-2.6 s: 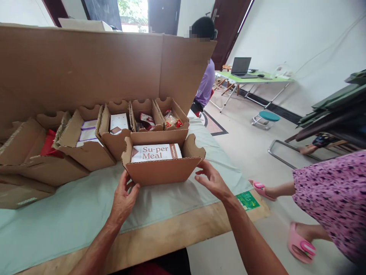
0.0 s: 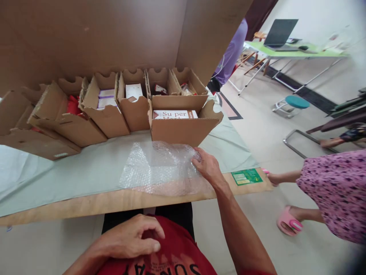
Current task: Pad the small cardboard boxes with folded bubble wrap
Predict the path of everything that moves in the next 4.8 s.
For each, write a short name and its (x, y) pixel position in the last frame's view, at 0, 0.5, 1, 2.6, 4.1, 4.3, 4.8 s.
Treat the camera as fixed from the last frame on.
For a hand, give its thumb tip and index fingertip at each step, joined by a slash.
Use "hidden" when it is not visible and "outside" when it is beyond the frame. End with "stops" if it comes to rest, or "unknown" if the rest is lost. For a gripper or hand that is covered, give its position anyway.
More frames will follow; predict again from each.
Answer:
small cardboard box with white Super Meal carton: (182, 122) (181, 124) (202, 128) (217, 122) (215, 118) stops
clear bubble wrap sheet: (162, 168) (176, 171) (176, 171) (176, 171) (141, 172) (136, 173) (144, 179)
left hand: (155, 246)/(164, 242) (162, 141)/(157, 127) (177, 143)/(176, 129) (192, 130)/(192, 116) (107, 180)/(109, 167) (132, 202)/(135, 183) (112, 181)/(109, 186)
right hand: (193, 159)/(191, 150) (197, 141)/(199, 132) (217, 145)/(218, 141) (194, 151)/(201, 136) (191, 171)/(190, 161) (185, 184)/(175, 179) (193, 177)/(194, 172)

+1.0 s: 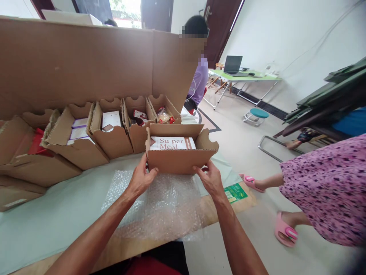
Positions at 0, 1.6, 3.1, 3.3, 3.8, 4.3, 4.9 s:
small cardboard box with white Super Meal carton: (178, 150) (192, 142) (191, 138) stops
clear bubble wrap sheet: (154, 205) (154, 205) (113, 213) (107, 216) (108, 231) (122, 210) (119, 217)
left hand: (156, 168)/(155, 152) (171, 151)/(170, 137) (75, 226)/(79, 207) (106, 252)/(111, 224) (77, 230)/(74, 237) (83, 214)/(88, 200) (78, 212)/(71, 220)
right hand: (195, 165)/(196, 160) (175, 173)/(181, 156) (175, 195)/(173, 184) (169, 213)/(159, 208) (173, 208)/(176, 199) (173, 204)/(176, 191) (173, 202)/(176, 202)

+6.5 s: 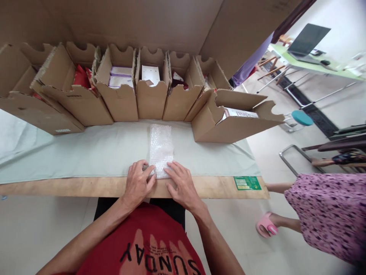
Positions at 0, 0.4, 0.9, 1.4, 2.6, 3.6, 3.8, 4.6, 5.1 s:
clear bubble wrap sheet: (161, 150) (158, 159) (158, 155) (158, 166) (230, 102) (223, 114) (223, 115) (223, 112) (221, 112)
left hand: (153, 173)/(155, 168) (149, 178)/(154, 177) (150, 164)/(150, 156) (148, 163)/(148, 158) (234, 86)/(234, 90) (227, 106)/(230, 115) (228, 108)/(232, 118) (217, 113)/(204, 107) (223, 117)/(212, 109)
right hand: (168, 179)/(162, 168) (168, 176)/(164, 170) (164, 174)/(159, 166) (163, 159)/(163, 153) (204, 170)/(200, 167) (205, 170)/(200, 168) (206, 170)/(201, 168) (280, 124)/(275, 119) (221, 112)/(222, 114)

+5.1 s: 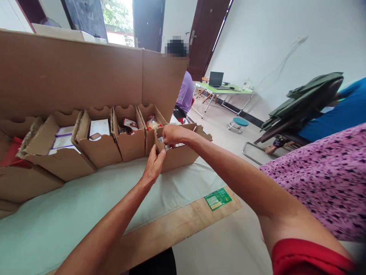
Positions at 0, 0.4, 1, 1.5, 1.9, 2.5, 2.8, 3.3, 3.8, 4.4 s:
small cardboard box with white Super Meal carton: (181, 149) (179, 149) (178, 168) (146, 166) (134, 180) (189, 148) (190, 143) (181, 131) (178, 125) (178, 125)
clear bubble wrap sheet: (164, 144) (168, 144) (148, 176) (107, 178) (101, 205) hidden hidden hidden hidden hidden
small cardboard box with red and yellow snack bag: (152, 125) (152, 125) (152, 125) (152, 125) (152, 125) (152, 125) (152, 125) (152, 125) (152, 125) (159, 188)
left hand: (164, 149)/(158, 142) (161, 150)/(154, 143) (157, 196)/(145, 172) (113, 205)/(109, 184) (118, 225)/(102, 199) (194, 200)/(191, 171) (172, 185)/(172, 166) (176, 164)/(170, 146) (151, 203)/(154, 184) (129, 229)/(127, 205)
right hand: (164, 144)/(165, 145) (174, 140)/(174, 143) (192, 183)/(195, 173) (161, 192)/(165, 178) (162, 178)/(161, 169) unknown

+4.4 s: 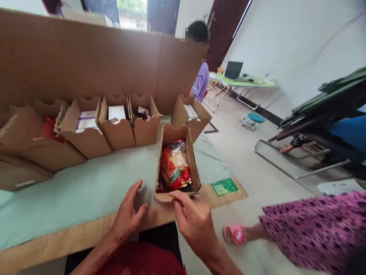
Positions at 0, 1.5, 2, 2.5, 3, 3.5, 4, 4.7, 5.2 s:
small cardboard box with red and yellow snack bag: (176, 166) (152, 145) (152, 145) (152, 145) (152, 145) (152, 145) (152, 145) (169, 142) (173, 139)
clear bubble wrap sheet: hidden hidden outside (65, 233) (107, 228) (100, 250) (124, 224) (131, 212) (127, 211)
left hand: (144, 202)/(141, 183) outside/(1, 188) outside (27, 263)/(35, 260) (99, 231)/(102, 210) (95, 224)/(99, 221) (98, 238)/(103, 237) (150, 168)/(143, 146) (106, 189)/(107, 188)

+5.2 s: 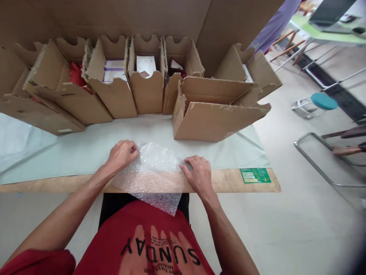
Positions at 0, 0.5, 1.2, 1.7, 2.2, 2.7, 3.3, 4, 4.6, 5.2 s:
clear bubble wrap sheet: (153, 176) (141, 159) (147, 158) (152, 157) (134, 156) (134, 159) (135, 158) (131, 160) (131, 161) (175, 153)
left hand: (133, 152)/(134, 151) (115, 151)/(113, 142) (123, 168)/(125, 166) (129, 154)/(125, 151) (116, 165)/(107, 157) (118, 182)/(106, 168) (128, 164)/(126, 151) (126, 164)/(128, 159) (123, 159)/(119, 149) (157, 150)/(157, 149)
right hand: (184, 164)/(185, 164) (175, 154)/(170, 143) (179, 161)/(177, 165) (179, 155)/(181, 149) (161, 141)/(159, 139) (138, 181)/(128, 176) (149, 173)/(145, 166) (144, 163)/(142, 156) (138, 157)/(137, 153) (187, 154)/(186, 154)

